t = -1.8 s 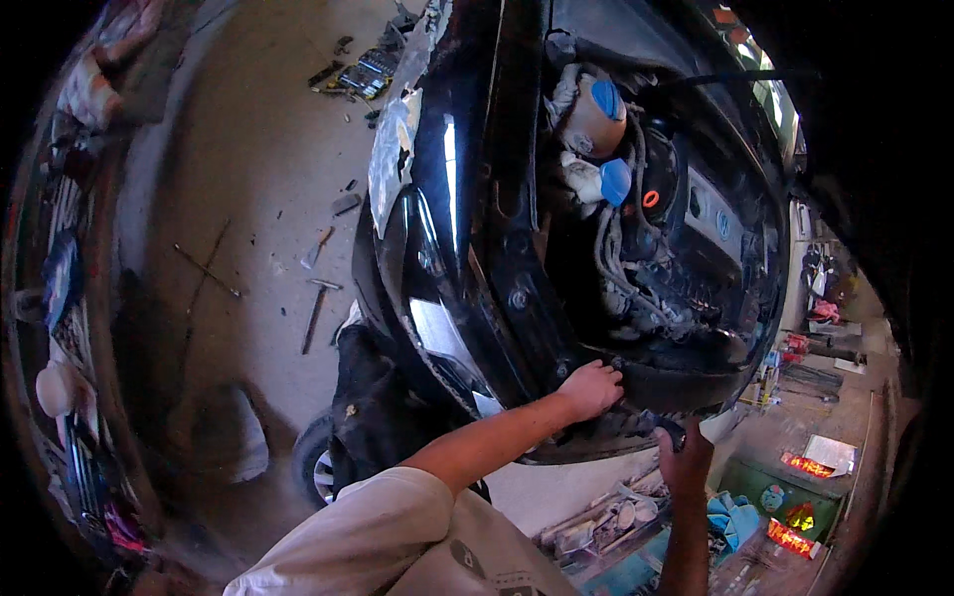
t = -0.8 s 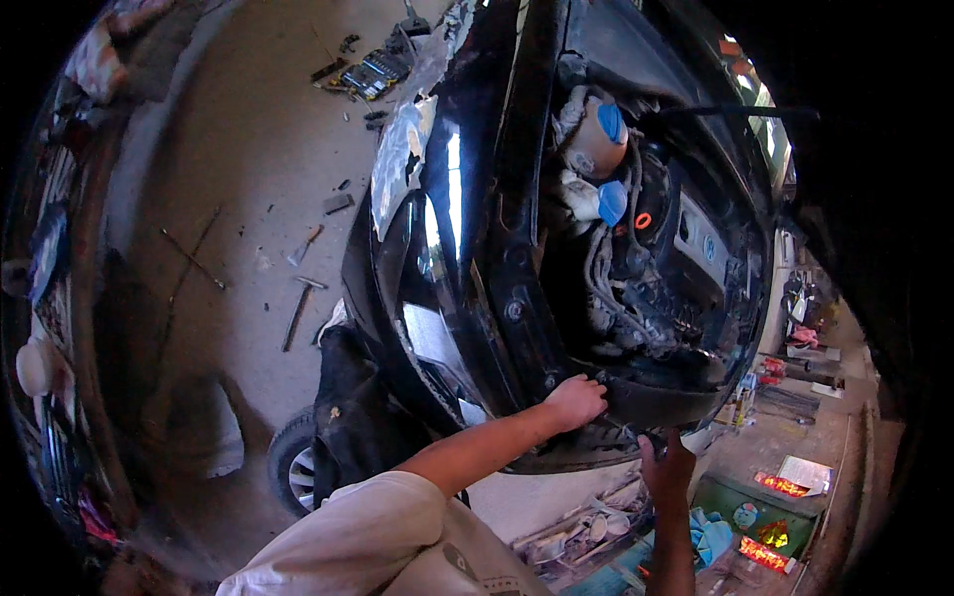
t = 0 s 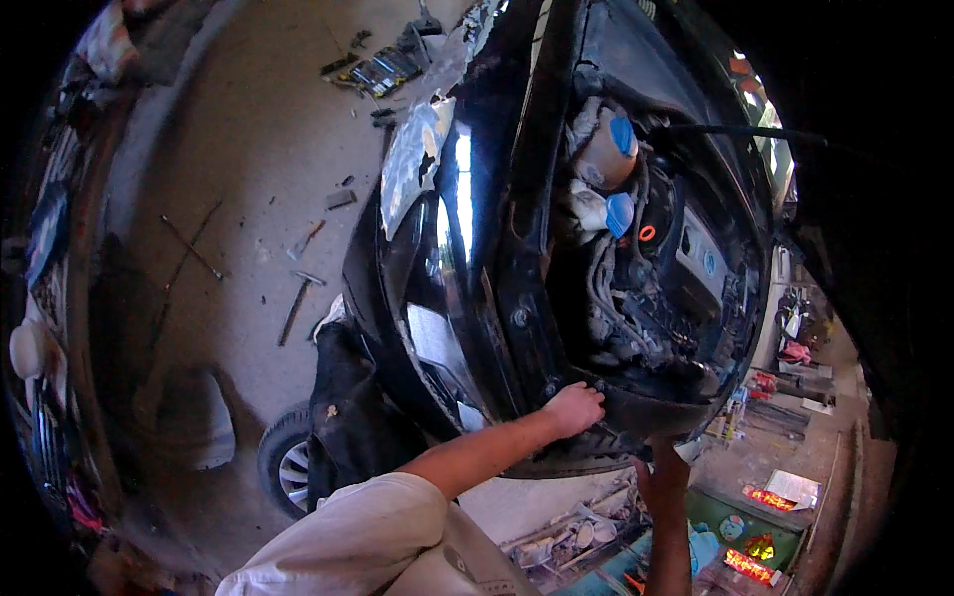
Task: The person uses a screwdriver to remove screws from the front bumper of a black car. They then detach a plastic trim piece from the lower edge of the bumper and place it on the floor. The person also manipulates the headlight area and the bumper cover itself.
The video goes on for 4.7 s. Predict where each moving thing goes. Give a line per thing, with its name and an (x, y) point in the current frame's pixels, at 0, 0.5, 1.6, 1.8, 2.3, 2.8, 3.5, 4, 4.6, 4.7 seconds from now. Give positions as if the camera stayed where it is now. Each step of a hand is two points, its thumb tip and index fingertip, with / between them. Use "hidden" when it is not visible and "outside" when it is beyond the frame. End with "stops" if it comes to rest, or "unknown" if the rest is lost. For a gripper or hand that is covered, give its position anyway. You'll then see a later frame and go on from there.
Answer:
left hand: (588, 417)/(592, 417) (588, 420)/(592, 418) (628, 458)/(636, 446) (629, 456)/(641, 440) (633, 457)/(644, 435) (629, 459)/(644, 444) (635, 465)/(647, 446) (629, 463)/(639, 450) (633, 464)/(645, 448) (635, 468)/(647, 450)
right hand: (633, 461)/(653, 445) (640, 452)/(657, 437) (653, 469)/(662, 459) (650, 468)/(657, 462) (646, 468)/(655, 472) (655, 468)/(664, 462) (647, 478)/(655, 474) (658, 464)/(668, 460) (646, 477)/(650, 478) (645, 478)/(649, 479)

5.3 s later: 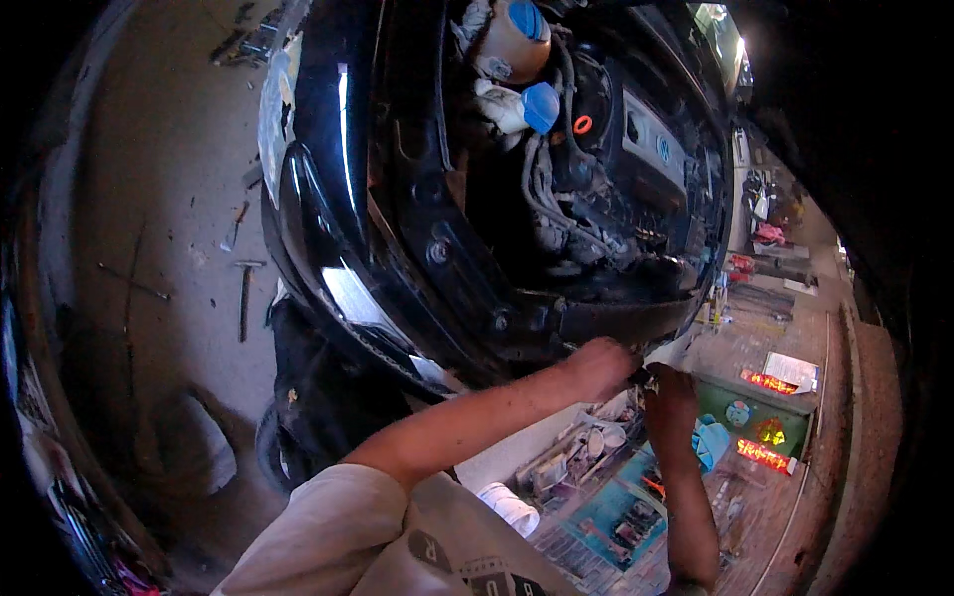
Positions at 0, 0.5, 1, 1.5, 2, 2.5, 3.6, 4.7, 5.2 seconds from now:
black T-handle screwdriver: (642, 378) (643, 379) (643, 386) (639, 382) (636, 380) (637, 378) (638, 386) (631, 376) (617, 377)
left hand: (621, 388)/(632, 365) (628, 380)/(633, 365) (619, 380)/(622, 371) (610, 386)/(618, 368) (610, 383)/(616, 366) (609, 388)/(616, 363) (620, 385)/(626, 373) (602, 378)/(608, 358) (594, 384)/(601, 370)
right hand: (644, 381)/(656, 375) (638, 394)/(643, 388) (637, 399)/(645, 394) (642, 384)/(651, 372) (640, 383)/(655, 369) (633, 395)/(639, 391) (638, 392)/(646, 382) (622, 377)/(635, 367) (635, 361)/(631, 372)

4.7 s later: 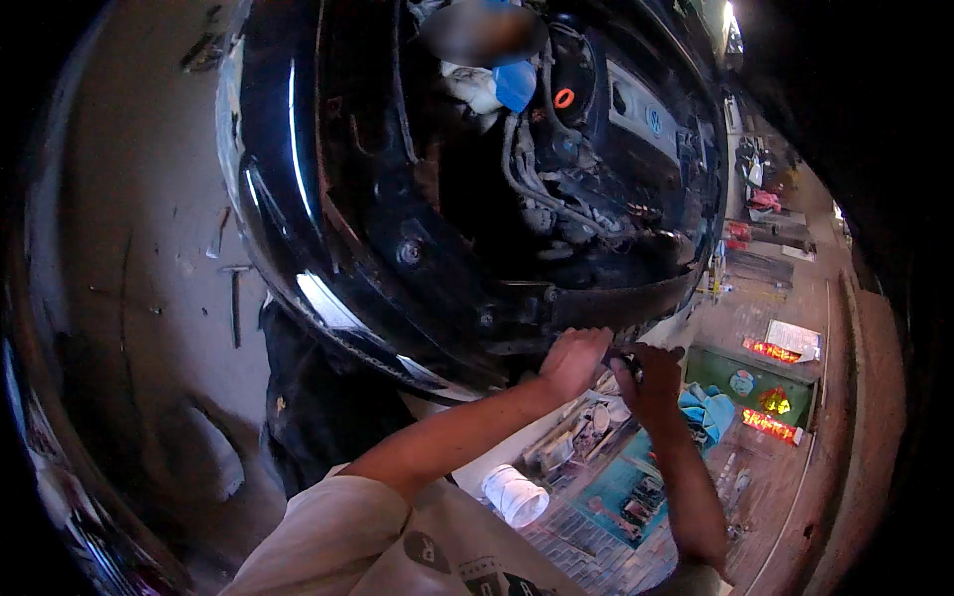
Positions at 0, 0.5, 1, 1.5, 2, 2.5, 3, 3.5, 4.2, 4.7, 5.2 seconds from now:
black T-handle screwdriver: (628, 362) (613, 364) (618, 366) (612, 357) (615, 332) (612, 330) (615, 320) (617, 315) (613, 317) (621, 313) (622, 313)
left hand: (597, 364)/(603, 343) (589, 370)/(596, 355) (590, 375)/(589, 363) (571, 365)/(582, 338) (540, 301)/(546, 284) (543, 298)/(546, 284) (544, 298)/(548, 288) (550, 297)/(551, 292) stops
right hand: (618, 364)/(631, 353) (631, 347)/(627, 357) (606, 362)/(621, 363) (608, 351)/(620, 357) (625, 331)/(634, 333) (617, 330)/(632, 328) (612, 330)/(629, 314) (615, 322)/(636, 305) (609, 328)/(630, 305) (616, 327)/(636, 303) (620, 319)/(637, 306)

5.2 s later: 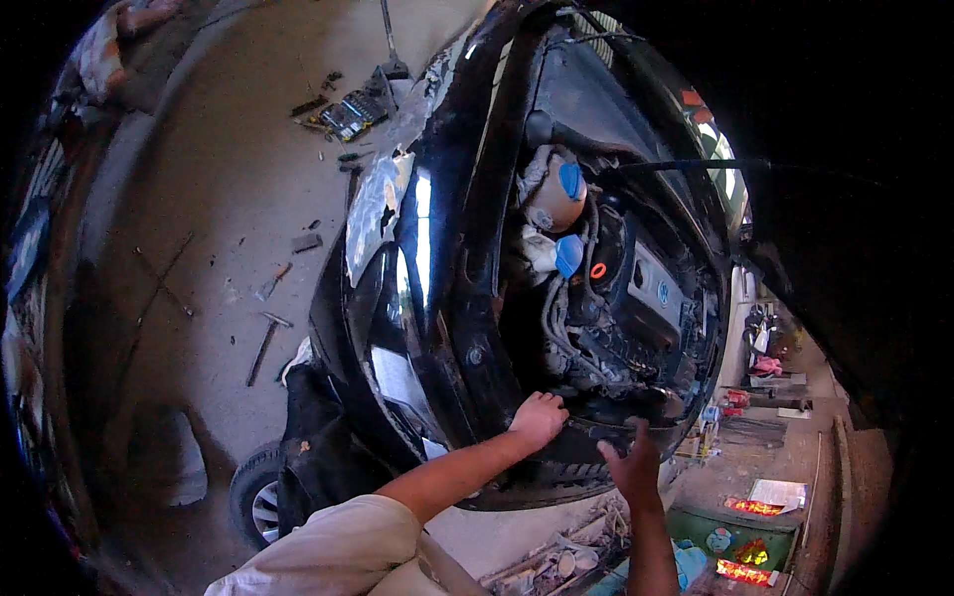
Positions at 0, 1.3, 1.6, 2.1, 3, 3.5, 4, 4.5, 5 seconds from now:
black T-handle screwdriver: (611, 435) (615, 436) (616, 437) (622, 439) (626, 439) (626, 439) (623, 437) (626, 440) (632, 442)
left hand: (558, 422)/(559, 419) (595, 440)/(603, 423) (592, 443)/(600, 427) (606, 450)/(613, 424) (608, 451)/(617, 427) (609, 451)/(616, 432) (598, 447)/(617, 428) stops
right hand: (609, 438)/(624, 431) (607, 439)/(624, 423) (619, 446)/(625, 427) (625, 454)/(629, 437) (629, 446)/(636, 434) (630, 448)/(637, 434) (625, 450)/(639, 438) stops

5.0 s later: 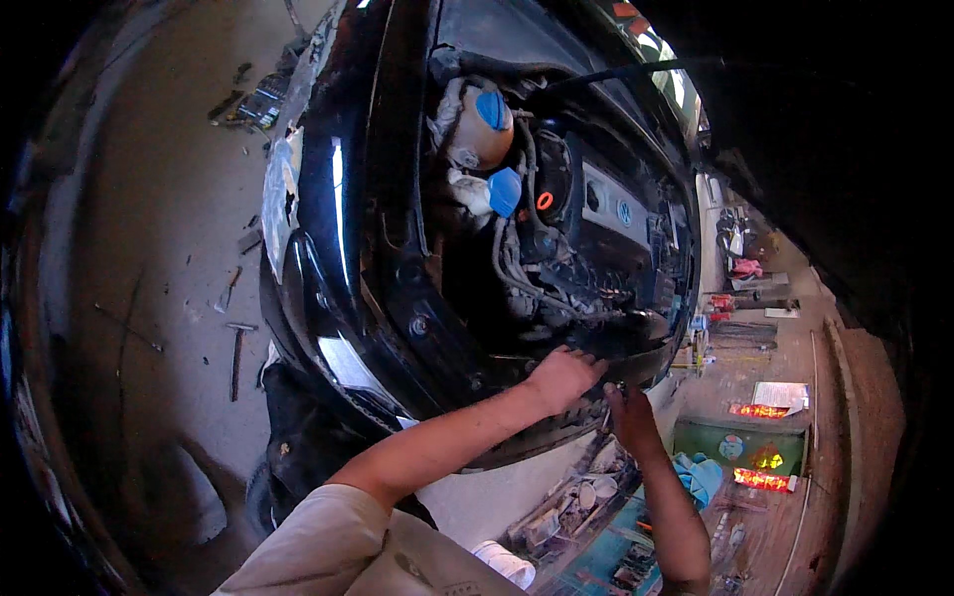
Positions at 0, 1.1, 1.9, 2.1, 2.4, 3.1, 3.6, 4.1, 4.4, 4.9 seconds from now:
black T-handle screwdriver: (616, 383) (603, 385) (607, 391) (609, 376) (600, 388) (597, 380) (604, 372) (610, 363) (619, 376) (482, 541)
left hand: (584, 391)/(599, 367) (576, 395)/(587, 369) (575, 395)/(584, 380) (580, 393)/(585, 374) (581, 403)/(587, 387) (590, 409)/(585, 391) (587, 411)/(584, 402) (525, 435)/(549, 403) (338, 434)/(358, 414) (212, 403)/(208, 382)
right hand: (604, 393)/(616, 382) (594, 391)/(611, 376) (599, 400)/(613, 392) (604, 392)/(614, 378) (594, 395)/(607, 381) (582, 404)/(600, 388) (598, 390)/(601, 393) (601, 384)/(605, 384) (629, 398)/(631, 399) (513, 540)/(498, 540)

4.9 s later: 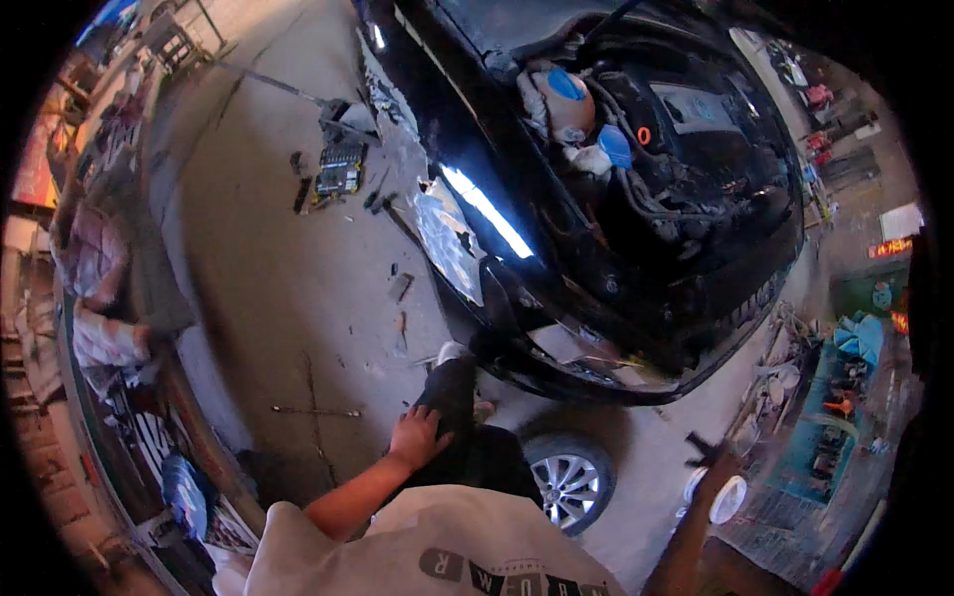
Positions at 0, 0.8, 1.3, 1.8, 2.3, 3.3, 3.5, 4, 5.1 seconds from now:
black T-handle screwdriver: (707, 450) (443, 503) (455, 421) (441, 394) (436, 394) (418, 391) (418, 391) hidden hidden
left hand: (445, 432)/(434, 417) (252, 371)/(254, 371) (377, 258)/(384, 253) (470, 233)/(483, 209) (509, 238)/(543, 200) (485, 252)/(502, 230) (478, 269)/(494, 243) (466, 255)/(484, 242) (525, 205)/(534, 146)
right hand: (728, 444)/(716, 449) (448, 505)/(448, 509) (451, 423)/(451, 429) (445, 392)/(449, 400) (464, 378)/(468, 385) (526, 401)/(539, 412) (521, 383)/(537, 394) (568, 368)/(589, 385) (586, 345)/(617, 351)

